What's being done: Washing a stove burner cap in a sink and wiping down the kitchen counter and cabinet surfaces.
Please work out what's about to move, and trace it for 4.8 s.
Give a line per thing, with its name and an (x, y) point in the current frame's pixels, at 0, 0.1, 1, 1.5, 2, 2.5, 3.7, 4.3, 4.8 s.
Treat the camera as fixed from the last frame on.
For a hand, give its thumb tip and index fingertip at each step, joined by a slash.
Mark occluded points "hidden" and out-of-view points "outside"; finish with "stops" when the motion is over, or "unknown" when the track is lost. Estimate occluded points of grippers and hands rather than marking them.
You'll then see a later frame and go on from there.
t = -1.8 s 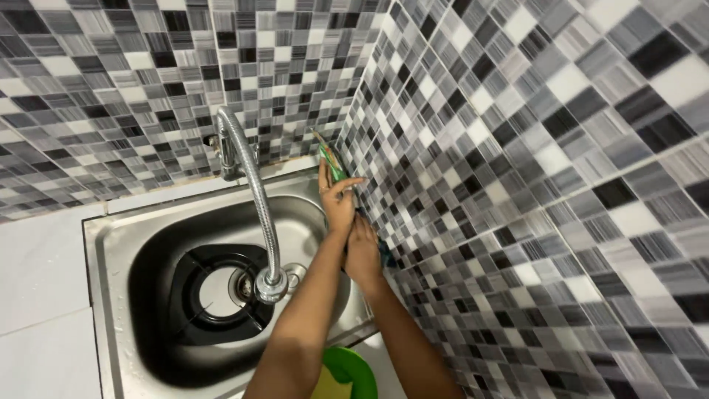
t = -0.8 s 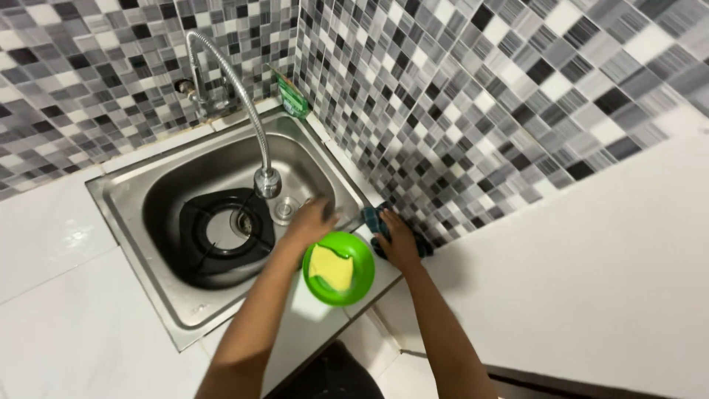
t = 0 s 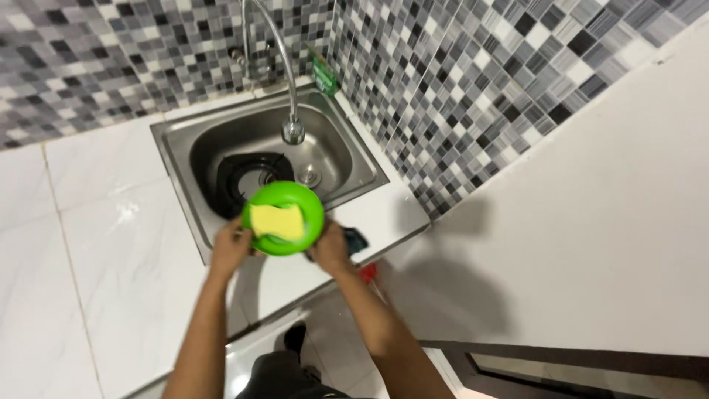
dark teal checked cloth: (346, 242) (340, 245) (368, 235) (300, 260) (394, 176) (382, 175) (204, 291) (167, 164) (185, 184)
green plastic bowl: (284, 218) (259, 224) (191, 206) (230, 197) (285, 214) (325, 203) (405, 200) stops
yellow and green sponge: (277, 222) (252, 228) (184, 211) (225, 201) (279, 217) (319, 207) (404, 214) stops
left hand: (253, 233)/(255, 221) (225, 236)/(231, 219) (161, 224)/(164, 204) (200, 211)/(204, 198) (249, 227)/(254, 216) (290, 214)/(286, 187) (246, 218)/(220, 195) (115, 266)/(75, 256) (47, 295)/(6, 282)
right hand: (311, 243)/(313, 223) (308, 247)/(311, 234) (349, 224)/(368, 211) (271, 265)/(278, 236) (372, 171)/(387, 151) (366, 176)/(373, 156) (200, 314)/(181, 284) (145, 170)/(141, 147) (166, 169)/(184, 177)

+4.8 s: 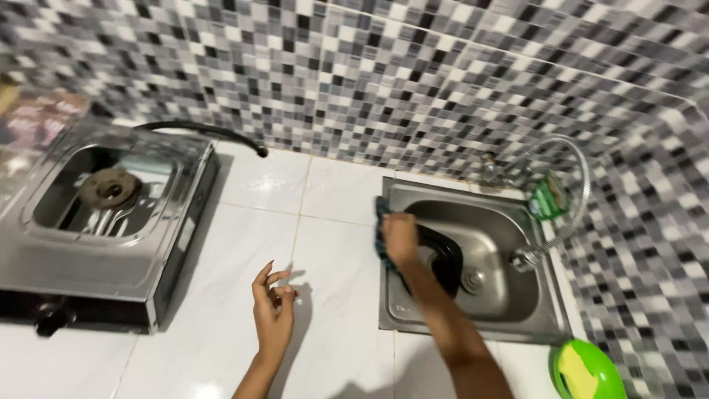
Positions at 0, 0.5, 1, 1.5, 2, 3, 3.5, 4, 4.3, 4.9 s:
dark teal checked cloth: (387, 233) (329, 250) stops
black stove burner grate: (434, 260) (434, 260) (434, 260) (434, 260) (434, 260) (441, 282) (471, 315) (517, 313) (533, 294) (507, 252)
left hand: (286, 290)/(270, 264) (343, 273)/(343, 261) (433, 299)/(435, 287) (444, 289)/(445, 280) (478, 305)/(478, 297) (488, 285)/(483, 269) (477, 277)/(471, 273) (478, 272)/(469, 259) (490, 285)/(470, 273) (478, 255)/(478, 248)
right hand: (385, 216)/(391, 228) (358, 281)/(369, 262) (590, 287)/(589, 282) (526, 162)/(528, 156) (526, 220)/(516, 221) (457, 286)/(450, 289) (513, 315)/(509, 315) (561, 326)/(553, 325) (568, 313)/(563, 310) (543, 267)/(535, 279)

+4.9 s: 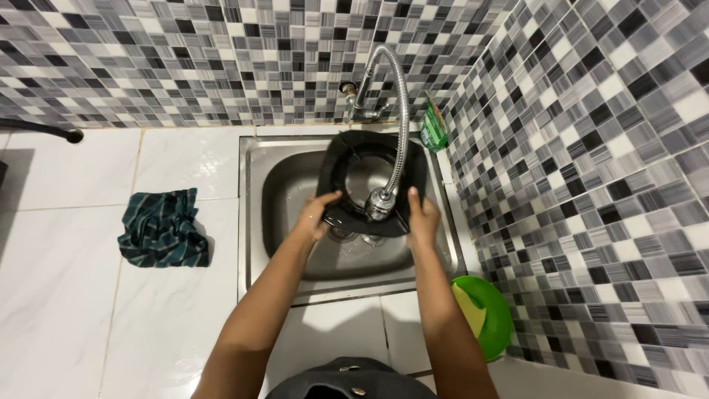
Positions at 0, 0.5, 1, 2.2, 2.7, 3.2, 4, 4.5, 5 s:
yellow and green sponge: (470, 314) (470, 314) (470, 314) (470, 314) (470, 314) (470, 314) (470, 314) (470, 314) (446, 288)
black stove burner grate: (371, 183) (321, 227) (354, 260) (332, 232) (350, 245) (393, 213) (338, 206) (319, 197) (310, 206)
left hand: (339, 194)/(343, 186) (276, 221)/(293, 222) (307, 255)/(330, 259) (350, 280)/(338, 247) (338, 295)/(347, 260) (367, 262)/(384, 230) (332, 233)/(327, 212) (311, 202)/(314, 201) (299, 199)/(306, 211)
right hand: (413, 190)/(410, 204) (353, 216)/(357, 212) (388, 245)/(397, 220) (386, 216)/(380, 213) (398, 243)/(397, 238) (427, 236)/(436, 216) (383, 109)/(381, 111) (392, 138)/(392, 127) (441, 295)/(444, 275)

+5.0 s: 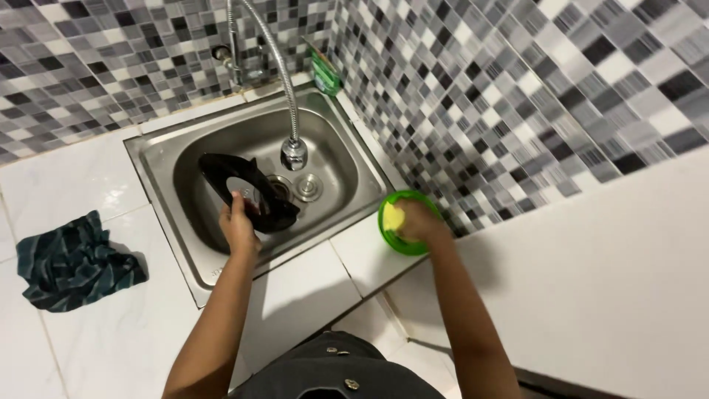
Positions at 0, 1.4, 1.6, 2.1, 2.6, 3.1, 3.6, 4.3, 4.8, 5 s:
yellow and green sponge: (394, 218) (229, 269) (240, 296) (240, 285) (222, 319) (223, 286) (252, 282) (261, 253) (226, 261) (236, 248)
black stove burner grate: (248, 193) (227, 178) (222, 177) (228, 176) (219, 190) (210, 204) (206, 217) (207, 195) (220, 199) (220, 199)
left hand: (234, 191)/(246, 200) (207, 212)/(216, 188) (204, 212)/(210, 189) (213, 213)/(218, 188) (206, 225)/(210, 201) (198, 233)/(201, 213) (166, 254)/(189, 228) (180, 242)/(189, 207) (178, 232)/(209, 204) (183, 231)/(212, 205)
right hand: (396, 231)/(392, 214) (274, 220)/(259, 206) (274, 238)/(257, 215) (284, 223)/(265, 200) (272, 250)/(252, 225) (273, 228)/(256, 209) (299, 229)/(283, 215) (267, 215)/(263, 209) (271, 237)/(258, 229) (278, 225)/(261, 221)

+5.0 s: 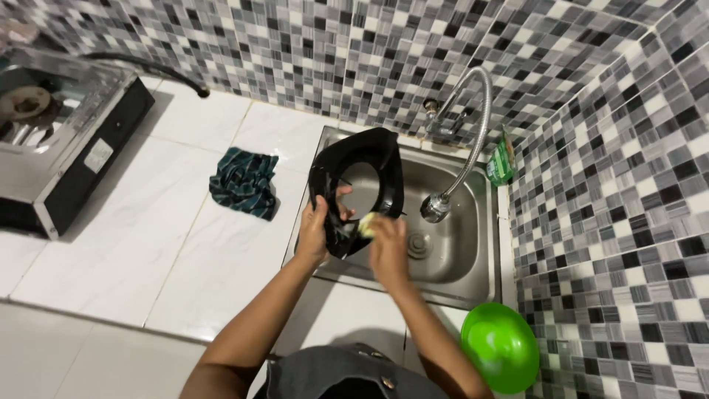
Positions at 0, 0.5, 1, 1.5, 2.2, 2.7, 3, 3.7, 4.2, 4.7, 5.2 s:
yellow and green sponge: (369, 225) (364, 227) (375, 212) (360, 233) (370, 221) (366, 222) (353, 230) (407, 224) (379, 205) (407, 229) (361, 226)
black stove burner grate: (356, 190) (343, 178) (347, 185) (350, 181) (343, 184) (357, 191) (345, 189) (346, 195) (360, 184) (346, 183) (367, 185)
left hand: (318, 194)/(346, 189) (292, 186)/(320, 179) (308, 187)/(335, 188) (316, 193)/(340, 191) (298, 188)/(327, 188) (331, 208)/(346, 204) (323, 203)/(336, 198) (301, 156)/(323, 168) (304, 190)/(339, 177) (303, 180)/(333, 177) (328, 185)/(359, 177)
right hand: (377, 239)/(368, 227) (356, 260)/(360, 226) (377, 240)/(371, 211) (362, 252)/(364, 224) (379, 246)/(374, 220) (369, 247)/(369, 215) (356, 253)/(356, 217) (405, 210)/(398, 200) (384, 212)/(382, 203) (399, 238)/(405, 227) (375, 250)/(368, 230)

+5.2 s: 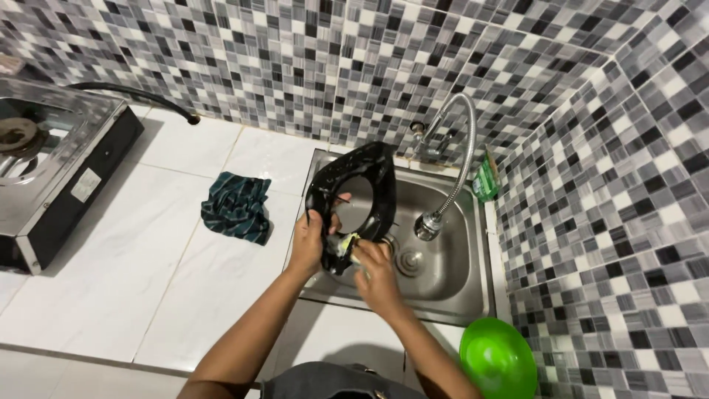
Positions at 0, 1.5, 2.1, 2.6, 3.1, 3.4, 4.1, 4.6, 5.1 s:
yellow and green sponge: (349, 245) (358, 238) (360, 240) (392, 230) (380, 216) (361, 264) (358, 234) (363, 225) (338, 248)
black stove burner grate: (351, 205) (344, 205) (330, 202) (329, 212) (359, 200) (344, 203) (344, 201) (348, 197) (335, 191)
left hand: (313, 207)/(344, 198) (320, 212)/(338, 206) (277, 200)/(304, 190) (270, 180)/(310, 192) (322, 230)/(316, 207) (306, 210)/(312, 203) (308, 209)/(325, 206) (318, 209)/(334, 208) (285, 201)/(302, 195)
right hand: (363, 269)/(355, 248) (362, 266)/(354, 230) (373, 254)/(361, 235) (383, 238)/(388, 220) (383, 225)/(385, 215) (369, 240)/(370, 232) (366, 255)/(358, 232) (361, 257)/(360, 219) (343, 275)/(340, 244)

